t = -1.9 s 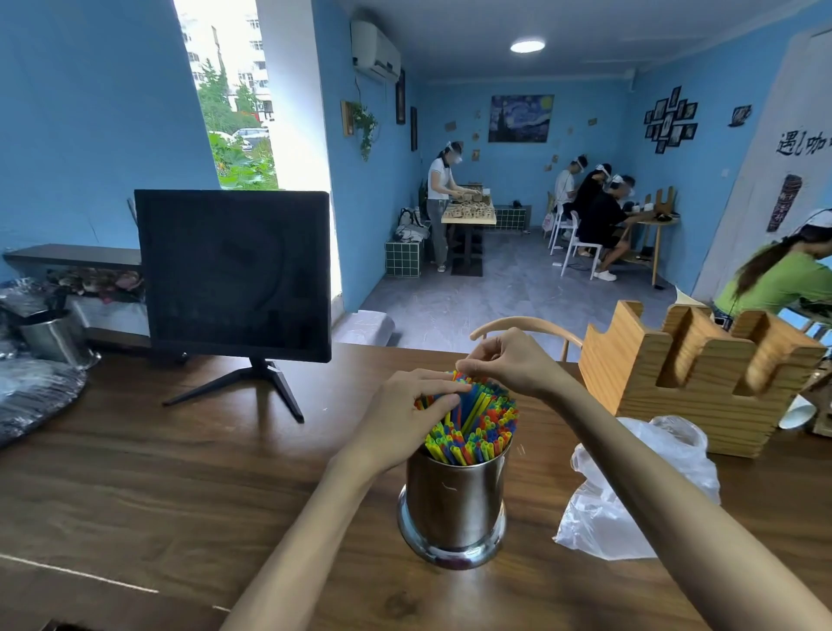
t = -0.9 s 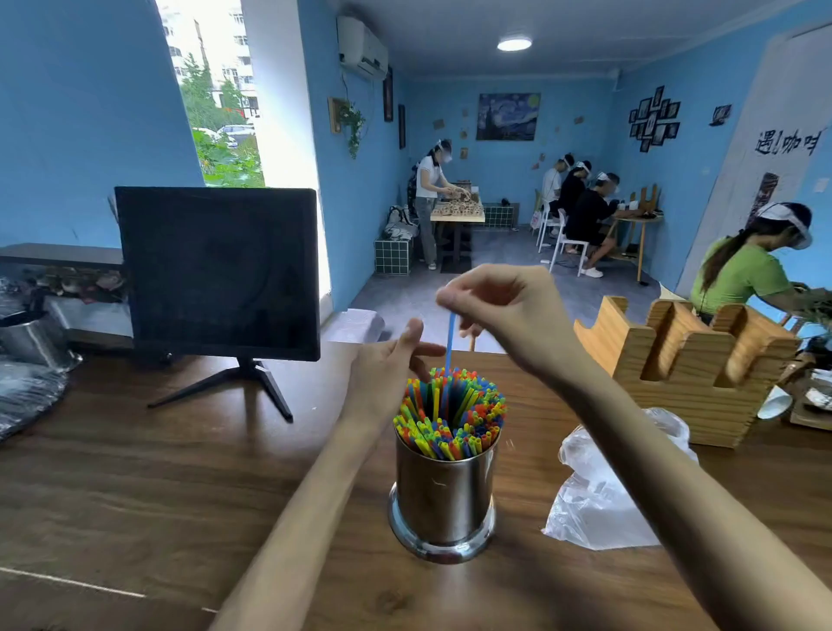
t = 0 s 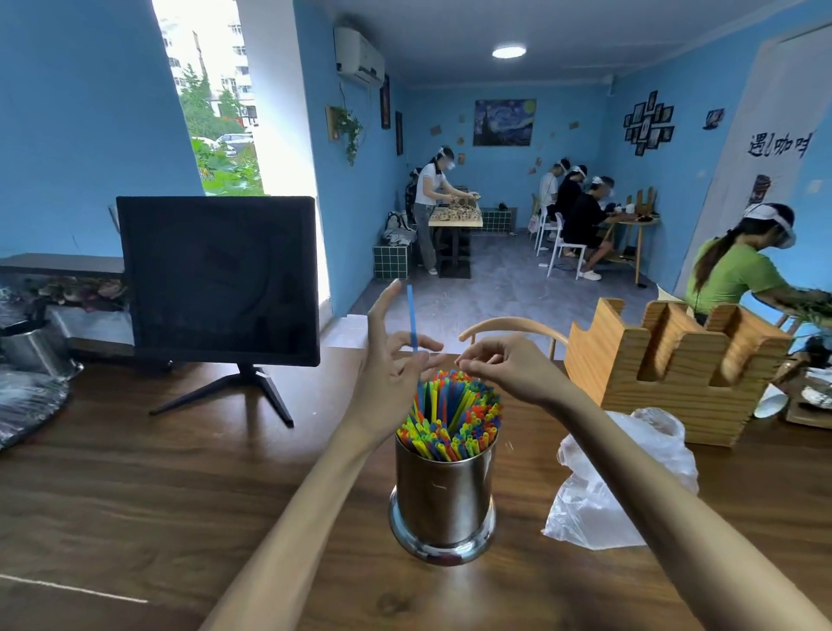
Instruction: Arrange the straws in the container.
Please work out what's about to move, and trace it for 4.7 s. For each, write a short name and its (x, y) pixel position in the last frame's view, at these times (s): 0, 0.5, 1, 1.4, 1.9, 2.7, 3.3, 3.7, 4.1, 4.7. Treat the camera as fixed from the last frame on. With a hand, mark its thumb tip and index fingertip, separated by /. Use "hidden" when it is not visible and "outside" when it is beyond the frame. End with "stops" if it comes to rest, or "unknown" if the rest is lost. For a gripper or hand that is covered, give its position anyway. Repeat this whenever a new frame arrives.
small bunch of green, orange and blue straws: hidden hidden hidden (436, 369) (438, 356) (432, 362) (438, 353) (436, 340) (457, 325) (442, 346)
left hand: (422, 349)/(403, 282) (436, 388)/(430, 389) (439, 387)/(438, 394) (428, 355)/(427, 354) (442, 352)/(445, 352) (429, 353)/(436, 347) (437, 335)/(439, 328) (437, 330)/(441, 314) (448, 320)/(462, 305) (437, 316)/(430, 274)
right hand: (460, 364)/(460, 368) (430, 367)/(427, 370) (433, 362)/(441, 367) (438, 340)/(443, 346) (453, 313)/(438, 326) (434, 347)/(439, 343) (430, 330)/(438, 329) (423, 309)/(431, 304) (441, 285)/(427, 327) (431, 370)/(436, 366)

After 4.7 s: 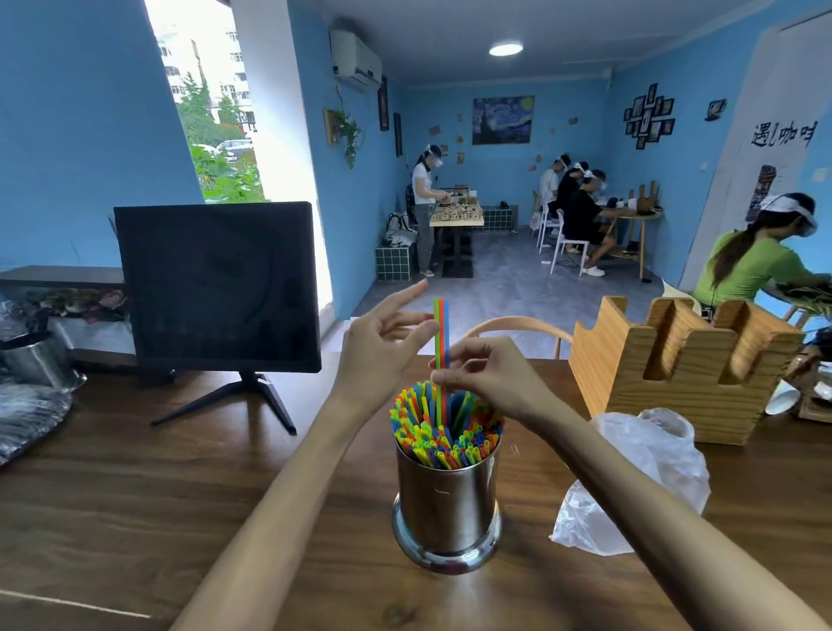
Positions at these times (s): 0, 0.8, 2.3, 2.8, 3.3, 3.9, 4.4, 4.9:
blue straw: hidden hidden (437, 350) (482, 308) (449, 345) (414, 385) (435, 365) (445, 352)
left hand: (435, 321)/(427, 279) (446, 396)/(444, 383) (435, 313)/(435, 293) (424, 358)/(413, 355) (423, 374)/(424, 386) (419, 359)/(420, 349) (444, 306)/(451, 291) (443, 330)/(437, 321)
right hand: (431, 376)/(437, 372) (459, 395)/(459, 392) (447, 372)/(438, 375) (515, 279)/(505, 286) (453, 374)/(453, 361) (482, 346)/(468, 375) (430, 360)/(426, 351) (434, 365)/(433, 357)

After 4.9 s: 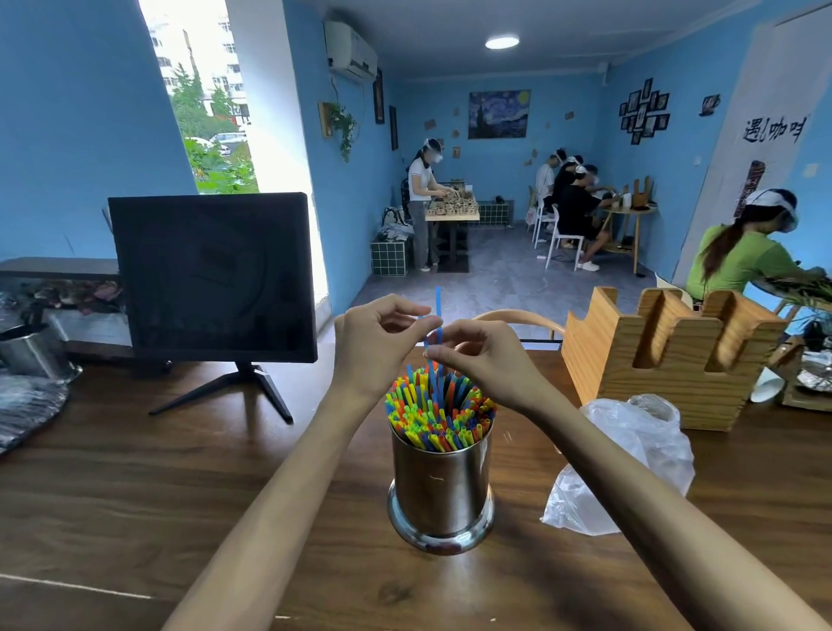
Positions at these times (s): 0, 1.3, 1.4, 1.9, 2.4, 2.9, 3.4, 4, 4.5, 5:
orange straw: hidden (409, 349) (409, 329) (431, 299) (472, 312) (467, 320) (463, 327) (436, 333) (416, 289) (466, 309)
yellow straw: hidden (412, 354) (411, 334) (431, 306) (476, 316) (471, 322) (472, 327) (439, 332) (416, 285) (473, 294)
left hand: (437, 316)/(431, 308) (420, 284)/(419, 288) (409, 256)/(408, 256) (371, 292)/(376, 304) (437, 385)/(440, 353) (450, 396)/(457, 363) (451, 409)/(457, 375) (411, 276)/(418, 285) (365, 256)/(365, 261) (417, 356)/(416, 356)
right hand: (429, 352)/(427, 343) (431, 340)/(421, 328) (425, 345)/(415, 336) (491, 301)/(485, 307) (493, 272)/(495, 278) (476, 274)/(477, 274) (477, 277)/(473, 271) (427, 311)/(419, 304) (457, 307)/(453, 317) (485, 260)/(481, 268)

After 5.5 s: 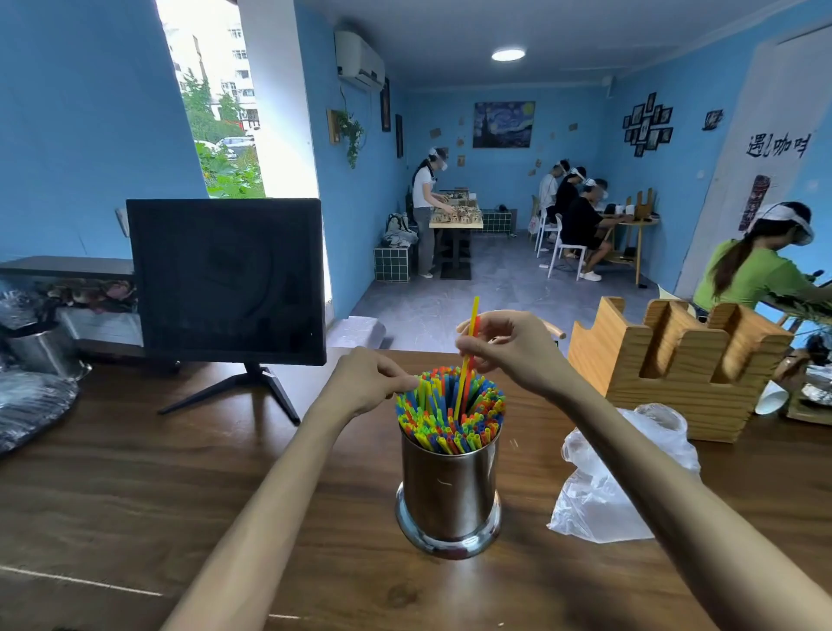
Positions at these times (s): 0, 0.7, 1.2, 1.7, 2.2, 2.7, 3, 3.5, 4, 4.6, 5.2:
orange straw: (469, 368) (418, 367) (447, 341) (448, 338) (425, 294) (447, 317) (404, 339) (432, 299) (450, 355) hidden hidden
yellow straw: (467, 358) (424, 367) (453, 341) (453, 335) (425, 290) (427, 269) (431, 289) (461, 287) (463, 358) hidden hidden
left hand: (421, 380)/(414, 387) (423, 320)/(434, 306) (460, 311)/(453, 262) (455, 298)/(443, 259) (372, 269)/(356, 266) (401, 334)/(396, 330) (338, 313)/(335, 299) (440, 245)/(446, 230) (453, 300)/(458, 287) (432, 362)/(443, 363) (429, 399)/(427, 371)
right hand: (458, 342)/(461, 344) (445, 381)/(444, 379) (437, 358)/(432, 355) (446, 359)/(437, 355) (494, 320)/(493, 313) (484, 278)/(490, 272) (491, 286)/(493, 284) (478, 275)/(492, 255) (453, 314)/(453, 296) (477, 367)/(466, 369) (481, 407)/(484, 376)

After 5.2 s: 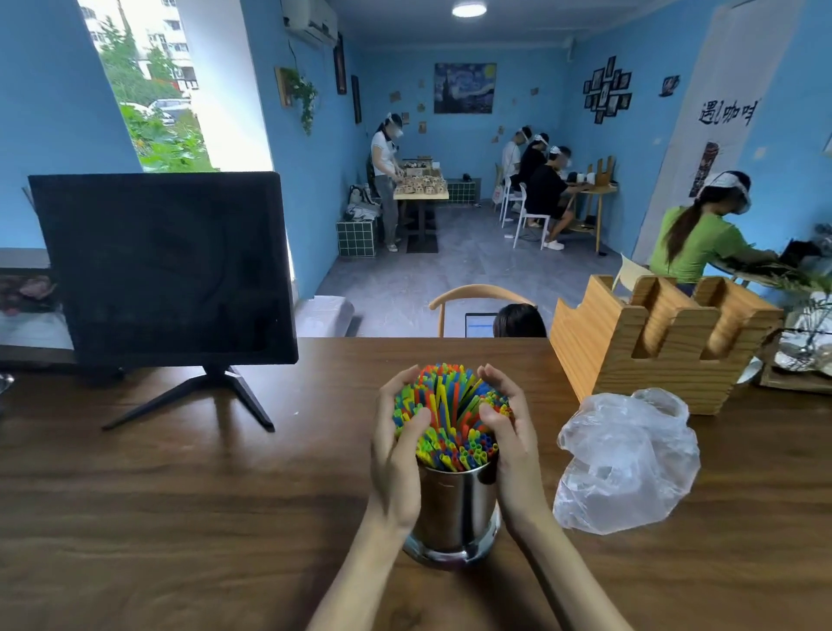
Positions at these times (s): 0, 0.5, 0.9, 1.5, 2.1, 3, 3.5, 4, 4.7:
orange straw: hidden hidden hidden hidden (460, 376) (415, 313) hidden hidden (425, 295)
orange straw: hidden hidden hidden hidden hidden hidden hidden (456, 371) (489, 314)
left hand: (426, 407)/(420, 374) (415, 405)/(408, 372) (405, 357)/(416, 352) (435, 362)/(435, 367) (444, 366)/(439, 369) (382, 279)/(395, 271) (451, 373)/(451, 367) (443, 365)/(438, 378) (398, 230)/(419, 234)
right hand: (483, 410)/(483, 374) (482, 412)/(481, 379) (478, 403)/(478, 373) (464, 353)/(458, 349) (458, 356)/(463, 364) (479, 374)/(478, 374) (453, 363)/(445, 370) (459, 348)/(455, 363) (537, 229)/(524, 241)

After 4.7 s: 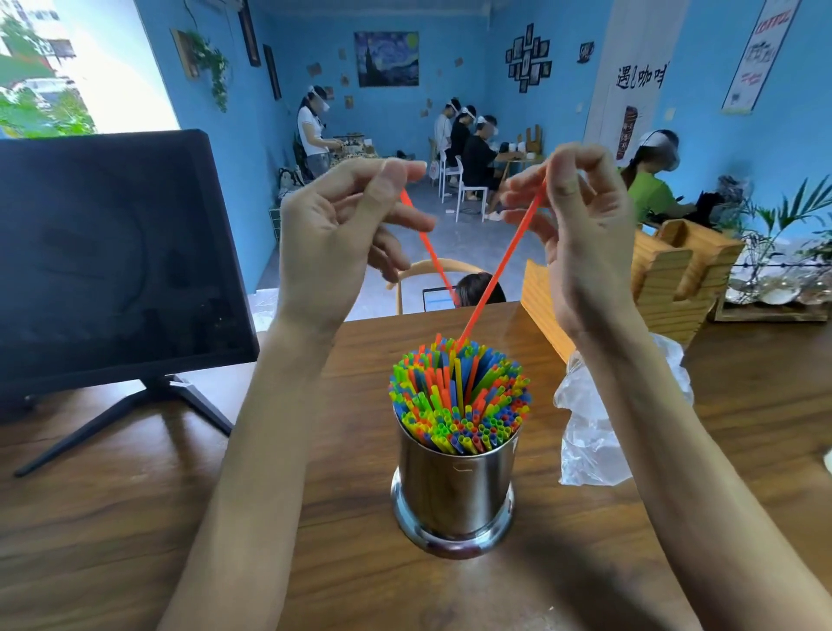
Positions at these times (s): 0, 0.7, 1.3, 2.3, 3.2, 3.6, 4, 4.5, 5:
orange straw: (430, 250) (447, 212) (444, 186) (428, 185) (432, 275) (442, 344) hidden hidden hidden
orange straw: (502, 267) (498, 357) (549, 360) (485, 218) (432, 287) (450, 346) hidden hidden hidden
left hand: (391, 170)/(417, 174) (461, 309)/(472, 277) (460, 313)/(469, 284) (441, 300)/(453, 287) (454, 273)/(435, 211) (457, 351)/(467, 281) (448, 351)/(454, 344) (432, 344)/(439, 339) (415, 334)/(426, 333)
right hand: (553, 159)/(540, 174) (470, 232)/(466, 239) (456, 310)/(431, 306) (460, 288)/(458, 282) (456, 368)/(458, 359) (462, 330)/(459, 326) (453, 331)/(450, 332) (449, 347)/(451, 343) (452, 347)/(452, 346)

